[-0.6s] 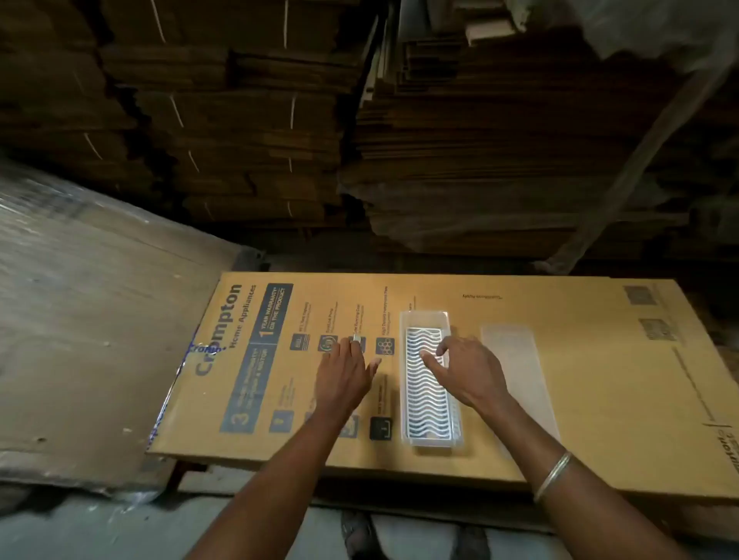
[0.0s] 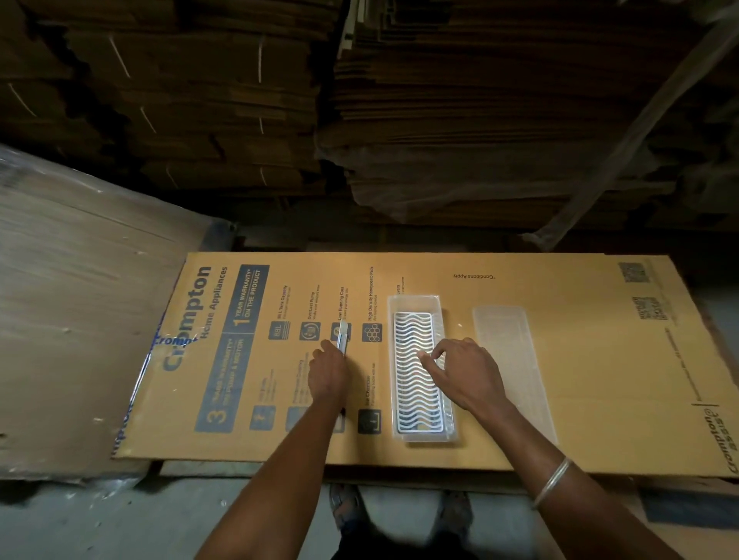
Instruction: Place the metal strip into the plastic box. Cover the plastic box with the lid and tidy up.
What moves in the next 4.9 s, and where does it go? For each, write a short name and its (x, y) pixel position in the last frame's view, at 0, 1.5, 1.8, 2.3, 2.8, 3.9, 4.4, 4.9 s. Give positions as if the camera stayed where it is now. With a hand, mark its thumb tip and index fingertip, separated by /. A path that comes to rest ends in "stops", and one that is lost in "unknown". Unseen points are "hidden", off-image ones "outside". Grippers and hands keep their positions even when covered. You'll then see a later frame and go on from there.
metal strip: (341, 376) (366, 356) (413, 366) hidden hidden hidden (419, 377) (419, 377)
translucent plastic lid: (516, 373) (516, 373) (516, 373) (516, 373) (512, 370) (420, 367) stops
left hand: (334, 357)/(331, 353) (368, 352)/(366, 342) (408, 355)/(409, 353) (412, 354)/(417, 350) (411, 358)/(412, 343) (407, 430)/(395, 404) (398, 423)/(391, 403) (404, 377)/(396, 304)
right hand: (423, 351)/(434, 357) (440, 326)/(442, 349) (473, 331)/(474, 355) (503, 353)/(500, 381) (485, 392)/(519, 369) (387, 390)/(433, 344) (440, 377)/(431, 337) (444, 374)/(432, 308)

